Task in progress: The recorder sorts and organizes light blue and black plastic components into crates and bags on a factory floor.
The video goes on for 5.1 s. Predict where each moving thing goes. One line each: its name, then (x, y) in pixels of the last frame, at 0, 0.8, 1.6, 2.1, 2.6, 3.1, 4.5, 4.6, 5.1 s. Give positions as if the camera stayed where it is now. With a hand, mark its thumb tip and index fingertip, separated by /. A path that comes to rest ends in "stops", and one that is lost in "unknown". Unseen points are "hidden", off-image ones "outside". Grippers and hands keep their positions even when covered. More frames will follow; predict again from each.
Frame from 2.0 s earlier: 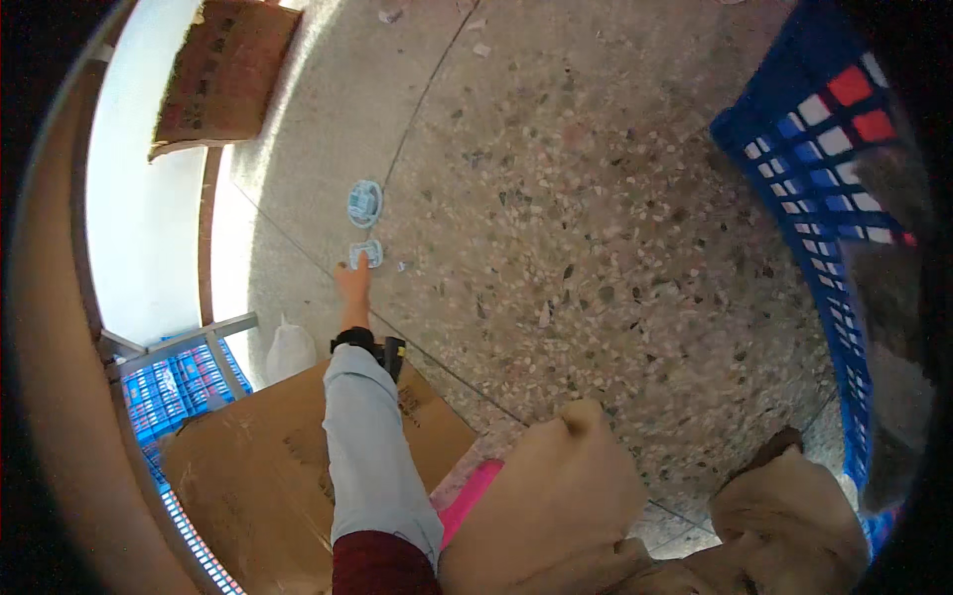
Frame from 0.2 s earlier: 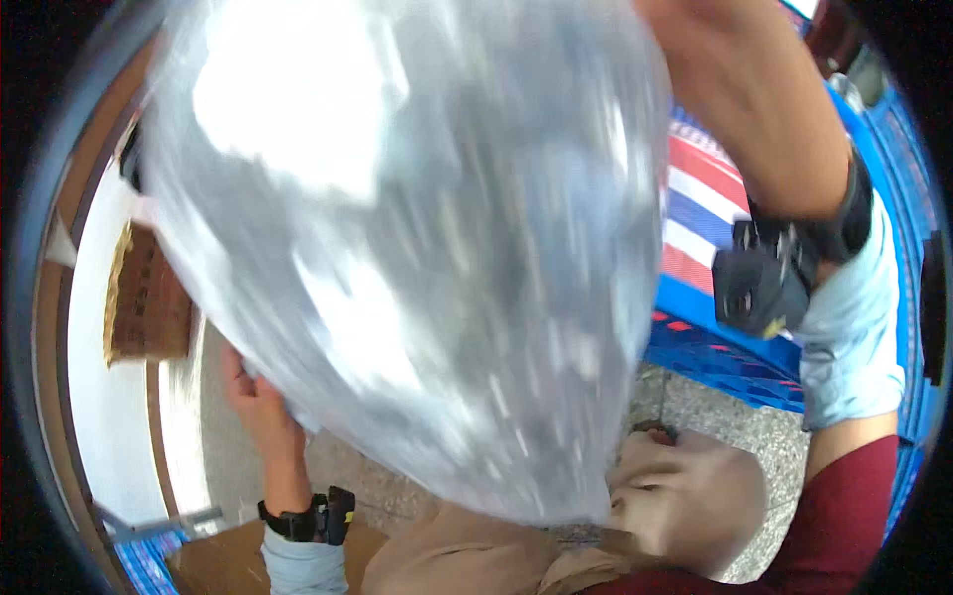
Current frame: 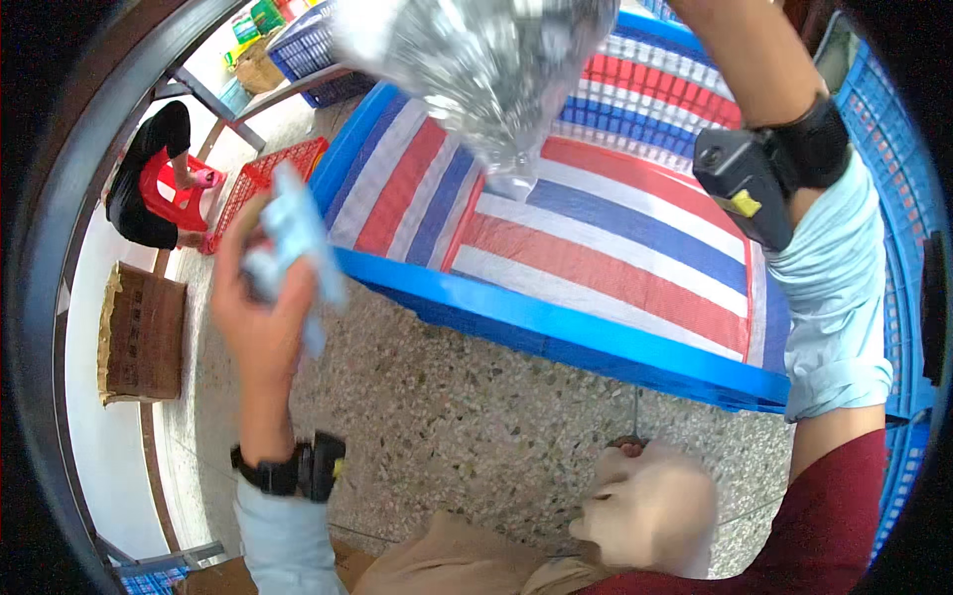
light blue plastic ring: (283, 275) (362, 266) (414, 531) (384, 526) (371, 526) (375, 529) (449, 482) (514, 511) hidden
clear plastic bag of small metal parts: (484, 74) (525, 238) (466, 272) (488, 252) (488, 252) (488, 252) (488, 252) (488, 252) hidden
light blue plastic ring: hidden (479, 198) (479, 198) (479, 198) (479, 198) (616, 323) (795, 287) (868, 345) hidden
light blue plastic ring: hidden (527, 369) (527, 369) (527, 369) (527, 369) (527, 369) (753, 367) (813, 419) hidden
blue crate with striped lining: (573, 238) (542, 188) (544, 204) (738, 76) stops
left hand: (300, 264)/(260, 210) (386, 272)/(374, 258) (476, 514)/(433, 479) (442, 521)/(406, 485) (444, 552)/(401, 507) (435, 536)/(399, 490) (486, 442)/(436, 450) (586, 458)/(504, 468) unknown
right hand: outside (525, 217)/(519, 204) (470, 316)/(456, 276) (490, 225)/(499, 205) (501, 199)/(506, 198) (634, 303)/(636, 310) (767, 340)/(747, 318) (820, 382)/(802, 364) unknown

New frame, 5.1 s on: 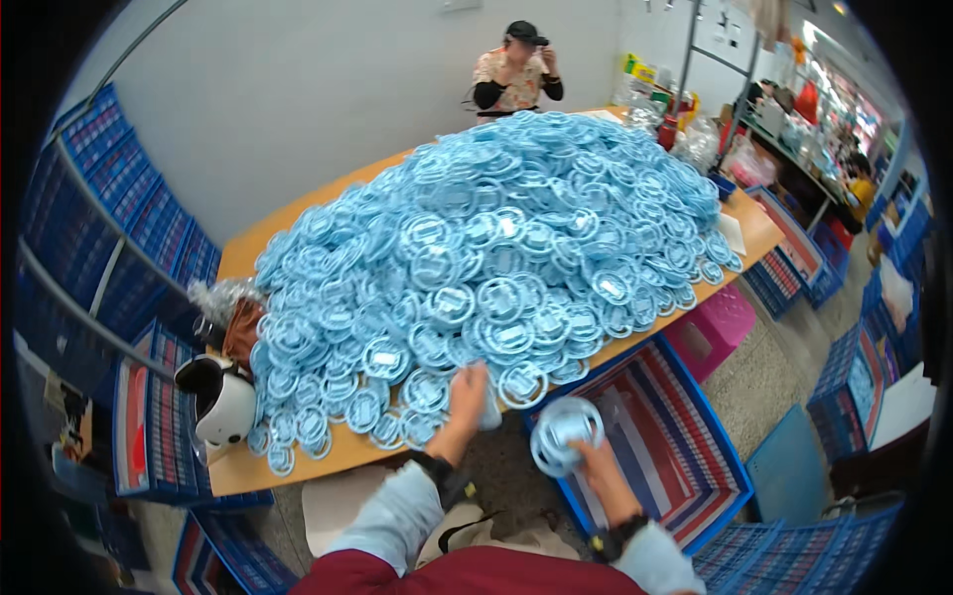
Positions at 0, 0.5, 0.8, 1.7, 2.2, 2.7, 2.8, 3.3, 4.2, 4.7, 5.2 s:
large pile of light blue plastic rings: (484, 260) (484, 260) (484, 260) (484, 260) (460, 277) (478, 261) (478, 264) (474, 209) (531, 221) (488, 224) (491, 218)
left hand: (476, 366)/(476, 375) (294, 355)/(281, 351) (431, 460)/(417, 424) (412, 445)/(402, 436) (485, 303)/(487, 265) (408, 286)/(420, 251) (385, 276)/(395, 240) (463, 222)/(469, 195) (393, 236)/(400, 212) (344, 256)/(346, 236) (409, 242)/(406, 226)
right hand: (564, 442)/(570, 421) (564, 324)/(592, 326) (546, 367)/(584, 369) (594, 371)/(627, 374) (573, 346)/(597, 344) (551, 338)/(579, 337) (543, 333)/(575, 334) (540, 330)/(570, 333) (635, 328)/(650, 335) (550, 276)/(574, 275) (495, 242)/(505, 244)

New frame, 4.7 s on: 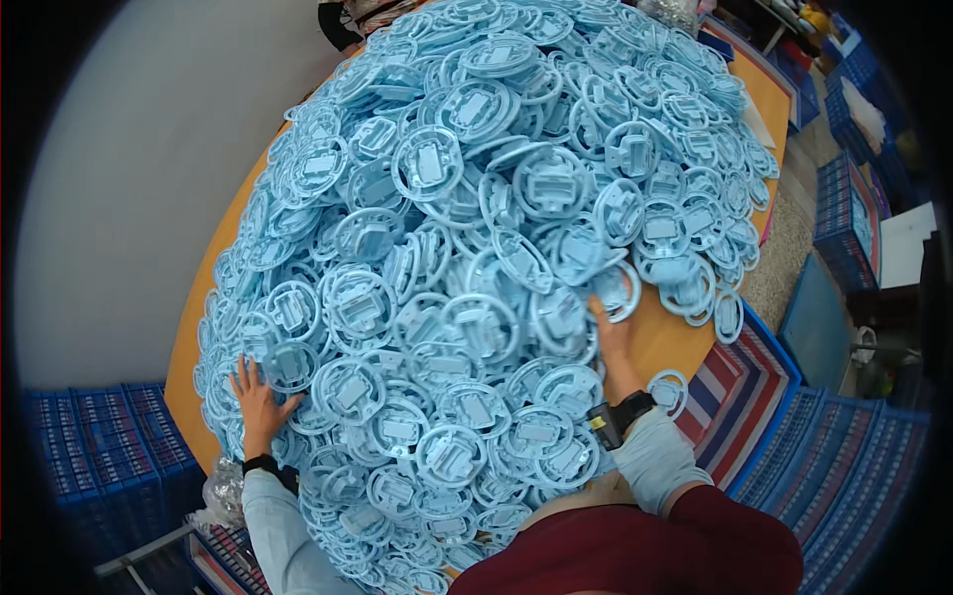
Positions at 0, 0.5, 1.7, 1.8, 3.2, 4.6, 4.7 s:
large pile of light blue plastic rings: (469, 268) (460, 242) (454, 287) (455, 290) (465, 284) (451, 313) (421, 336)
left hand: (294, 401)/(273, 374) (383, 411)/(359, 390) (303, 464)/(267, 455) (298, 465)/(265, 456) (355, 423)/(327, 378) (277, 448)/(238, 435) (302, 481)/(253, 478)
right hand: (592, 300)/(618, 275) (482, 269)/(492, 255) (288, 361)/(283, 318) (312, 302)/(312, 259) (639, 377)/(662, 369) (578, 439)/(592, 403) (572, 454)/(587, 437)

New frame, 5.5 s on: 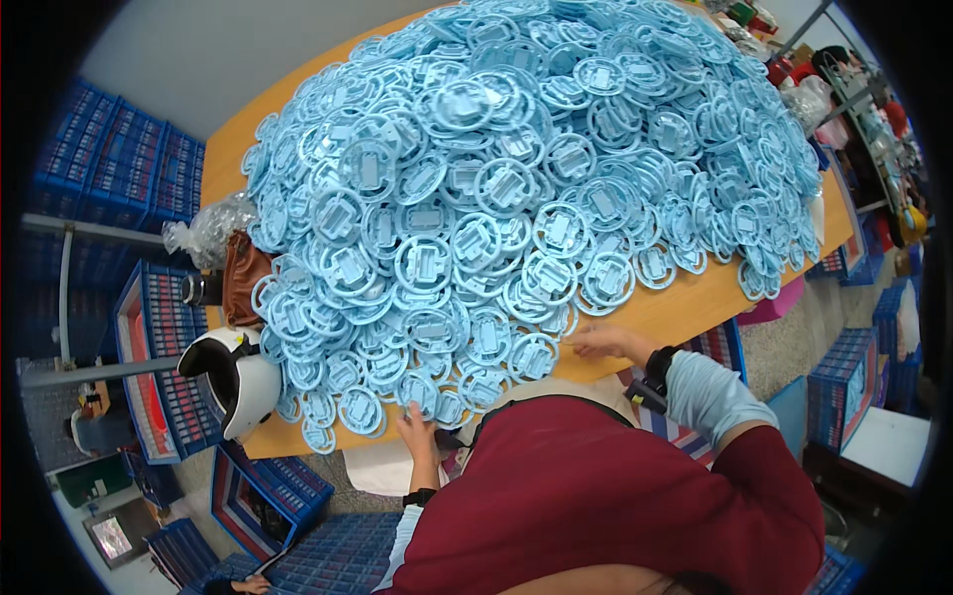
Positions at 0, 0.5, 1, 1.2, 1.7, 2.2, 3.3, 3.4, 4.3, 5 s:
blue crate with striped lining: (700, 372) (700, 372) (700, 372) (700, 372) (700, 372) (700, 372) (700, 372) (700, 372) (700, 372) (679, 387)
bunch of light blue plastic rings: (484, 384) (485, 369) (483, 374) (490, 371) (488, 354) (417, 191) hidden hidden hidden hidden
left hand: (421, 406)/(402, 406) (448, 395)/(446, 391) (461, 403)/(432, 392) (460, 399)/(436, 391) (468, 363)/(449, 350) (406, 191)/(355, 175) (455, 371)/(444, 338) (453, 367)/(442, 335) (465, 366)/(467, 343) (592, 400)/(578, 391)
right hand: (565, 337)/(575, 350) (530, 348)/(529, 337) (513, 345)/(513, 346) (513, 341)/(511, 339) (498, 325)/(502, 316) (432, 203)/(431, 168) (616, 387)/(622, 386) (613, 394)/(619, 393) (616, 491)/(617, 491) (686, 488)/(690, 493)

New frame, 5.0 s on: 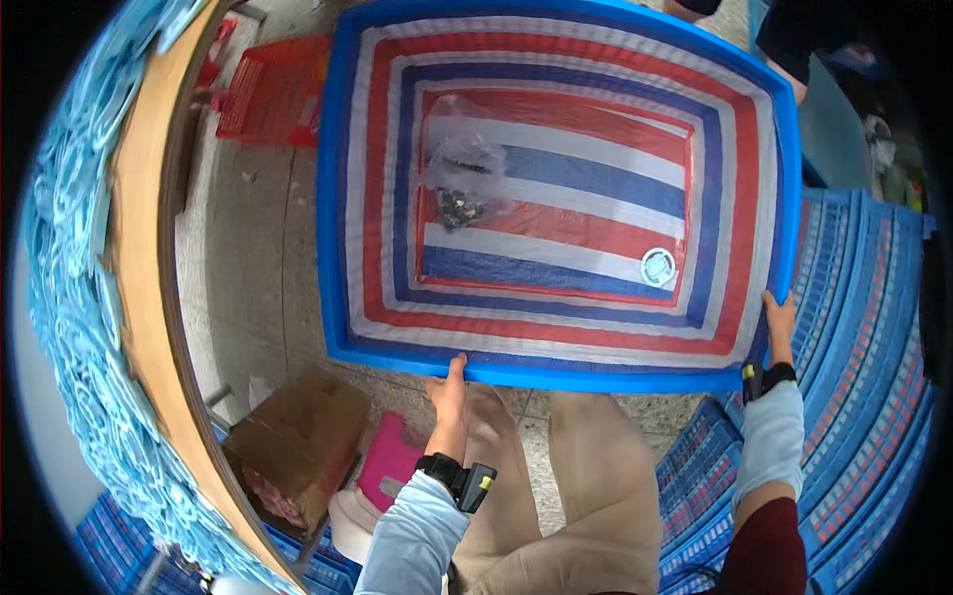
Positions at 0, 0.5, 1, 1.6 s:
clear plastic bag of small metal parts: (463, 178) (395, 202) (381, 212) (377, 215)
blue crate with striped lining: (554, 201) (506, 224) (481, 240) (481, 240)
light blue plastic ring: (657, 266) (657, 266) (596, 288) (602, 302)
left hand: (461, 356)/(444, 353) (372, 382)/(361, 379) (388, 275)/(367, 227) (380, 229)/(381, 208)
right hand: (767, 294)/(780, 290) (711, 327)/(721, 323) (591, 297)/(590, 253) (593, 304)/(597, 272)

